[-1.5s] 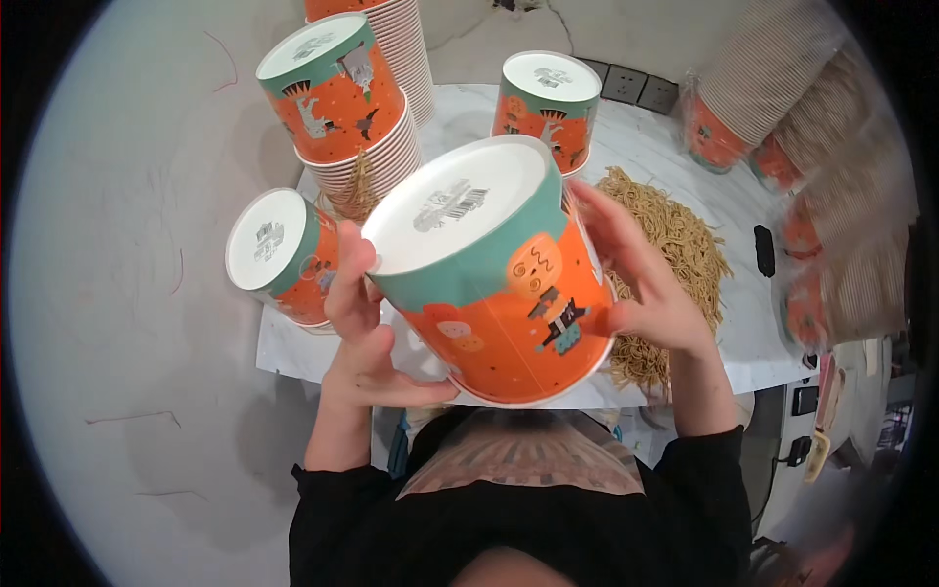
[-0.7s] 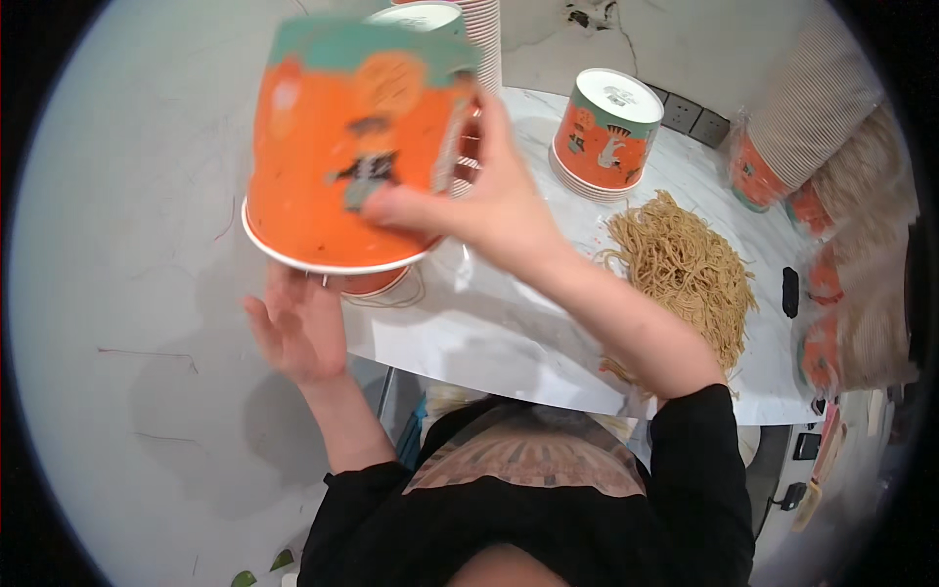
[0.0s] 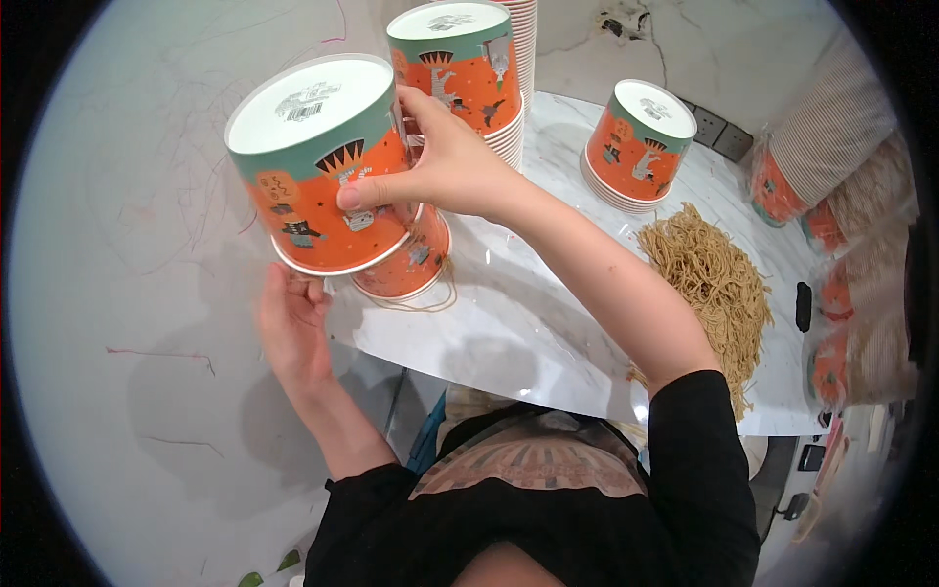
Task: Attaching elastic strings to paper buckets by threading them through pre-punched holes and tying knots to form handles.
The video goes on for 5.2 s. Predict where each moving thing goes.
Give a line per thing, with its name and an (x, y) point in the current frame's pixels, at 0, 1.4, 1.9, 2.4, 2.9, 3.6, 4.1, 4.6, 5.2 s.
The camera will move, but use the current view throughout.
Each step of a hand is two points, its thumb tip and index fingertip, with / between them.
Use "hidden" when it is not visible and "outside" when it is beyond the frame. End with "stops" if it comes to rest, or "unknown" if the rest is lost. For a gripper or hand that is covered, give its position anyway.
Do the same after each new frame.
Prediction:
orange and green paper bucket: (323, 169) (377, 207) (370, 210) (382, 208) stops
orange and green paper bucket: (640, 139) (640, 139) (640, 139) (640, 139) (640, 139) (703, 90) (618, 276) (590, 253) (589, 251)
left hand: (261, 272)/(284, 263) (337, 281)/(346, 281) (326, 277)/(321, 274) (379, 289)/(320, 262) (532, 268)/(513, 222) (601, 207)/(593, 204) (509, 205)/(502, 190) (597, 334)/(559, 275) (580, 323)/(537, 271)
right hand: (346, 204)/(376, 113) (401, 247)/(413, 152) (392, 246)/(413, 157) (417, 234)/(430, 159) (640, 138)/(662, 120) (748, 115)/(764, 112) (693, 263)/(679, 272) (717, 282)/(718, 272) (729, 298)/(732, 296)

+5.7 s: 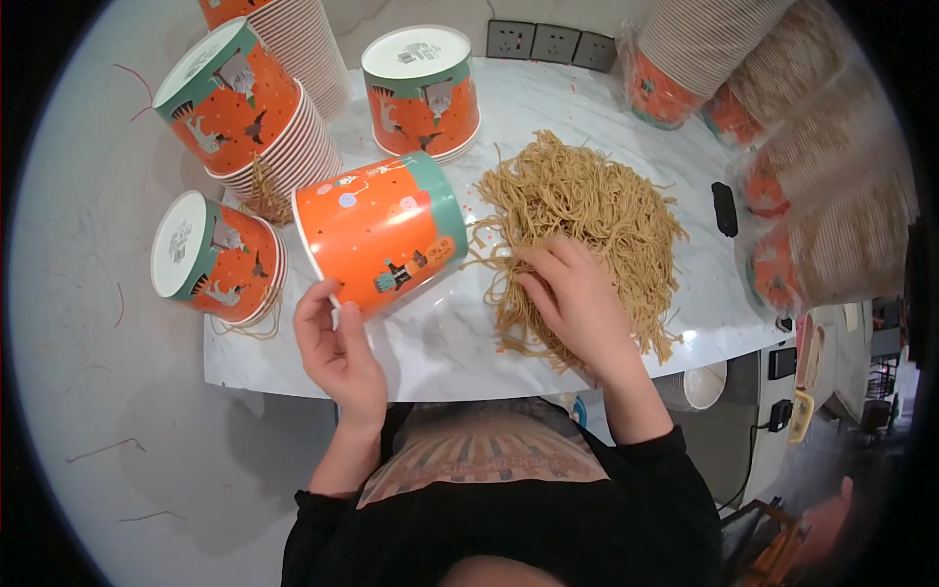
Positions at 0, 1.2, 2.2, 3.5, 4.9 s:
orange and green paper bucket: (379, 232) (407, 267) (426, 222) stops
tan elastic string: hidden (582, 337) (301, 305) (526, 269) (423, 344)
left hand: (346, 309)/(324, 279) (343, 329)/(348, 307) (214, 332)/(238, 312) (398, 355)/(420, 362) (410, 314)/(403, 312)
right hand: (529, 280)/(526, 262) (580, 336)/(589, 329) (634, 145)/(637, 146) (635, 195)/(625, 192) (431, 326)/(420, 308)

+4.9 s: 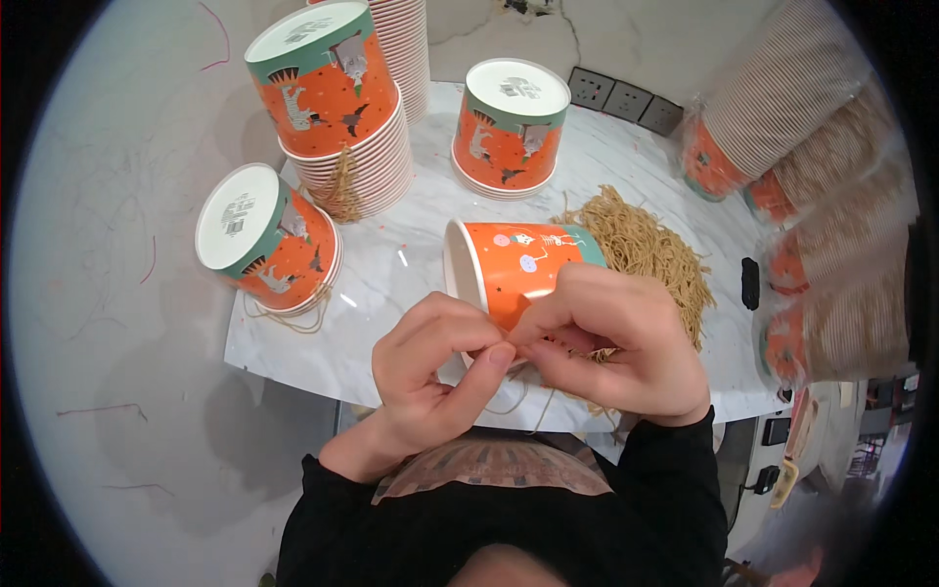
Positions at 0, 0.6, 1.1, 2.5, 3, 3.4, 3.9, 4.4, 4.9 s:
orange and green paper bucket: (516, 271) (525, 262) (519, 274) (518, 294) (537, 299) (527, 293) (520, 289) (508, 289) (523, 294)
tan elastic string: (516, 374) (547, 308) (537, 307) (534, 330) (571, 303) (566, 299) (523, 275) (510, 274) (471, 274)
left hand: (501, 344)/(499, 342) (492, 313)/(486, 241) (491, 334)/(474, 242) (476, 282)/(492, 273) (477, 292)/(476, 283) (461, 293)/(464, 289) (446, 275)/(454, 268) (445, 269)/(450, 261) (459, 259)/(463, 251)
right hand: (531, 360)/(528, 343) (546, 236)/(543, 224) (535, 250)/(534, 238) (524, 276)/(518, 258) (591, 165)/(585, 172) (598, 250)/(611, 249) (556, 299)/(575, 265) (538, 290)/(554, 268) (500, 266)/(494, 267)

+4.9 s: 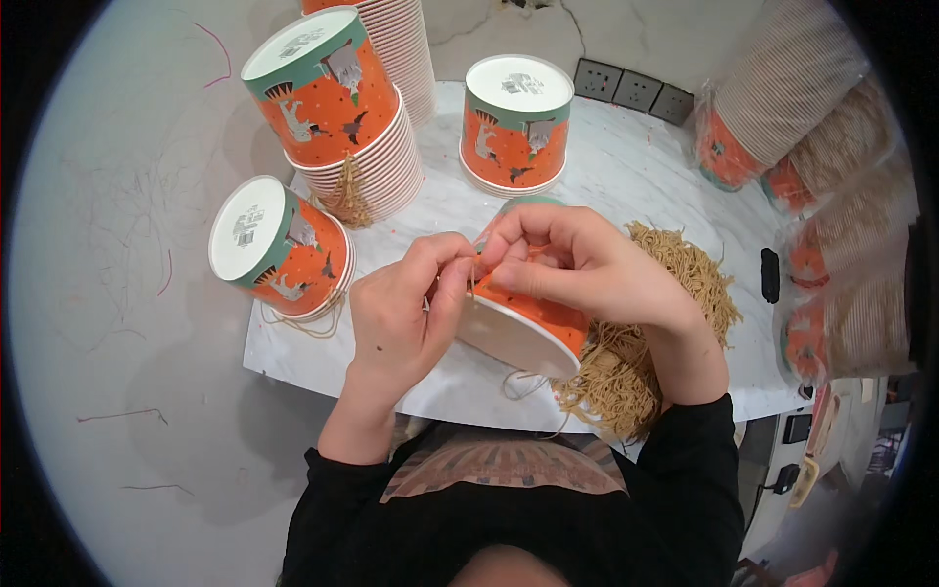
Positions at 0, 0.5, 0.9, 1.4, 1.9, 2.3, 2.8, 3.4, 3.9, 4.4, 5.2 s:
orange and green paper bucket: (525, 298) (517, 306) (532, 290) (535, 301) (545, 292) (538, 291) (544, 282) (548, 281) (543, 276) (543, 278) (539, 269)
tan elastic string: (475, 279) (487, 282) (493, 297) (500, 295) (502, 295) (498, 276) (487, 267) (495, 279) (509, 283) (513, 311) (524, 315)
left hand: (464, 263)/(466, 255) (473, 280)/(462, 257) (497, 308)/(497, 291) (507, 291)/(470, 275) (522, 301)/(484, 275) (491, 289)/(492, 272) (506, 304)/(493, 295) (509, 286)/(467, 213) (511, 290)/(497, 261) (503, 322)/(504, 312) (506, 305)/(520, 311)
right hand: (502, 270)/(498, 270) (503, 280)/(509, 283) (503, 287)/(499, 272) (512, 279)/(511, 264) (500, 273)/(501, 269) (517, 256)/(525, 250) (523, 273)/(495, 256) (524, 287)/(522, 276) (539, 284)/(541, 272) (539, 308)/(547, 288) (556, 325)/(557, 314)

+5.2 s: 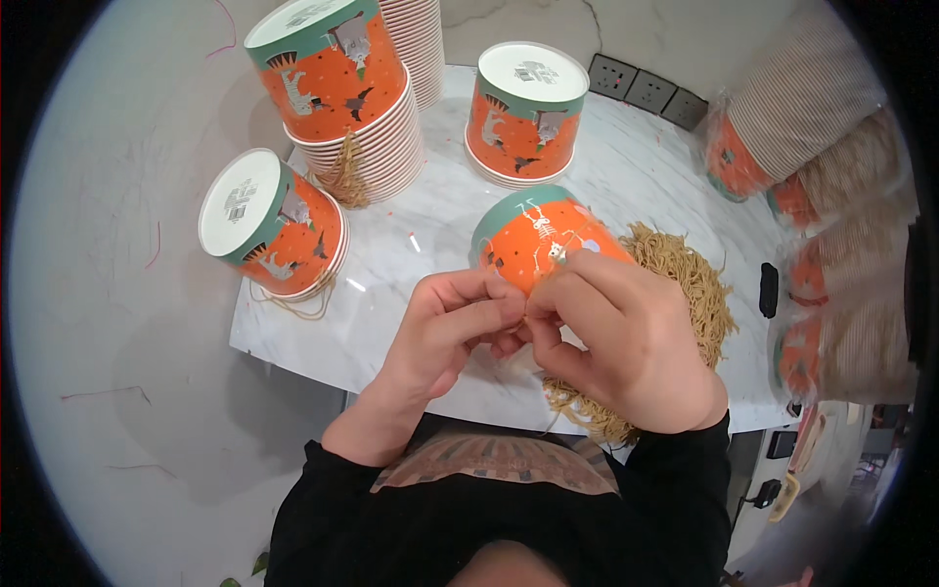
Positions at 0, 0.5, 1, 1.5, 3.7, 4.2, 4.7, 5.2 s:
orange and green paper bucket: (543, 264) (537, 251) (539, 249) (536, 245) stops
tan elastic string: (524, 311) (526, 285) (531, 284) (533, 293) (512, 286) stops
left hand: (506, 300)/(520, 306) (517, 292)/(522, 287) (522, 292)/(525, 285) (508, 277)/(528, 278) (488, 275)/(497, 273) (479, 270)/(488, 262) (505, 307)/(507, 281) (498, 291)/(501, 275)
right hand: (557, 324)/(559, 313) (552, 298)/(553, 287) (553, 300)/(552, 287) (561, 288)/(565, 273) (538, 298)/(541, 282) (555, 295)/(561, 280) (561, 293)/(570, 277) (541, 291)/(545, 277)

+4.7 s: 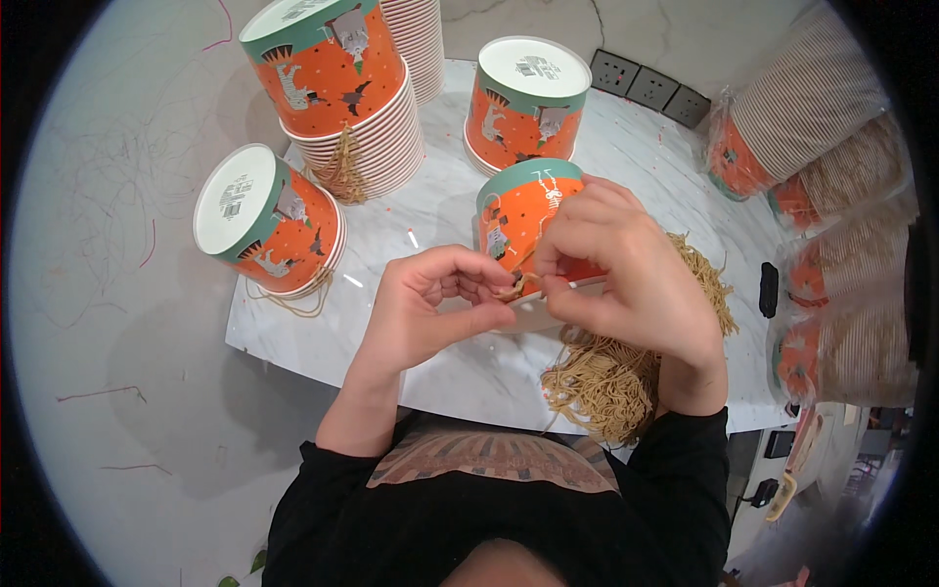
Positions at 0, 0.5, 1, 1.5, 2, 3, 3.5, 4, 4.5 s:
tan elastic string: (518, 279) (515, 283) (505, 281) (505, 263) (514, 267) (516, 262) (522, 257) (526, 249) (519, 249)
left hand: (504, 307)/(506, 280) (497, 290)/(500, 274) (486, 280)/(488, 274) (488, 278)/(492, 273) (503, 271)/(504, 254) (515, 276)/(504, 272) (516, 292)/(508, 290) (521, 269)/(518, 258) (498, 244)/(503, 241)
right hand: (562, 293)/(571, 277) (541, 291)/(545, 277) (543, 300)/(542, 289) (527, 310)/(545, 293) (524, 267)/(504, 221) (535, 262)/(535, 248) (542, 221)/(540, 205) (531, 228)/(532, 213) (537, 221)/(536, 215)

